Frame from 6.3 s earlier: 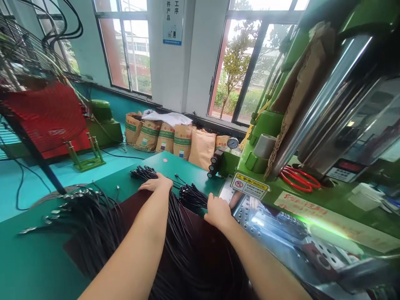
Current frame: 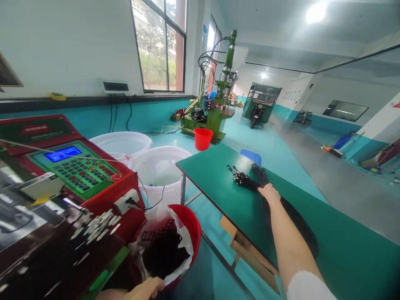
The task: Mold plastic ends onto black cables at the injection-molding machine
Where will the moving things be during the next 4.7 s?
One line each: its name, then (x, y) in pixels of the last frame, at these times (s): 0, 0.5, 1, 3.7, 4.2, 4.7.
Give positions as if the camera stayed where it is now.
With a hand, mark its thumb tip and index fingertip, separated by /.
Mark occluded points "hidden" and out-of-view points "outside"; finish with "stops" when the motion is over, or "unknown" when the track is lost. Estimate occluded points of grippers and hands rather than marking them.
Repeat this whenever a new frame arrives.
thick bundle of molded black cables: (291, 218) (221, 210) (221, 210) hidden hidden hidden
right hand: (259, 188)/(268, 187) (109, 244)/(100, 239) (26, 255)/(17, 262) outside outside outside

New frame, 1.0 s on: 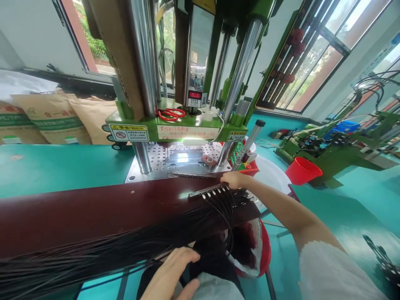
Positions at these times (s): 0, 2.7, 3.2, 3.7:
metal jig bar loaded with black cables: (209, 190) (188, 150) (188, 151) (187, 153)
long bundle of black cables with bare metal plugs: (125, 250) (154, 217) (186, 197) (186, 197)
left hand: (199, 277)/(204, 253) (144, 226)/(144, 203) (180, 164)/(174, 161) (176, 158)/(176, 155)
right hand: (230, 185)/(224, 185) (214, 205)/(206, 194) (203, 158)/(200, 153) (200, 155)/(199, 156)

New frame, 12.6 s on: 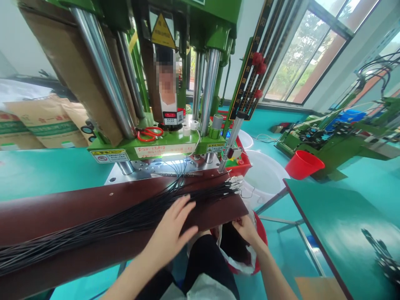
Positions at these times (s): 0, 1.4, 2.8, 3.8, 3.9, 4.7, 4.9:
small bunch of black cables with bare metal plugs: hidden hidden hidden (219, 207) (218, 220) (212, 242) (213, 243)
left hand: (192, 227)/(193, 206) (204, 186)/(205, 187) (207, 193)/(205, 195) (216, 218)/(208, 224) (218, 239)/(210, 243) (222, 224)/(224, 234) (222, 224)/(223, 237)
right hand: (236, 221)/(233, 212) (240, 243)/(234, 222) (236, 255)/(228, 244) (238, 187)/(232, 186) (229, 195)/(222, 199) (211, 210)/(199, 203) (209, 214)/(197, 205)

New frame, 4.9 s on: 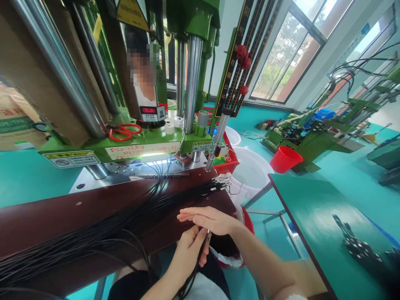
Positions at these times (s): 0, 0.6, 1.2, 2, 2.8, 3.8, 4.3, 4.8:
slotted metal jig bar: (166, 175) (156, 176) (196, 190) (199, 183) (199, 183) (193, 189) (188, 191) (191, 190)
small bunch of black cables with bare metal plugs: (199, 247) (170, 224) (184, 222) (194, 220) hidden (183, 218) (180, 219) (178, 219)
left hand: (208, 225)/(210, 238) (176, 205)/(179, 210) (196, 205)/(194, 213) (207, 205)/(202, 214) unknown
right hand: (194, 217)/(181, 208) (187, 179)/(179, 175) (208, 198)/(202, 193) (211, 201)/(207, 191) (211, 200)/(207, 192) (208, 202)/(204, 195) (205, 207)/(200, 197) (207, 204)/(203, 196)

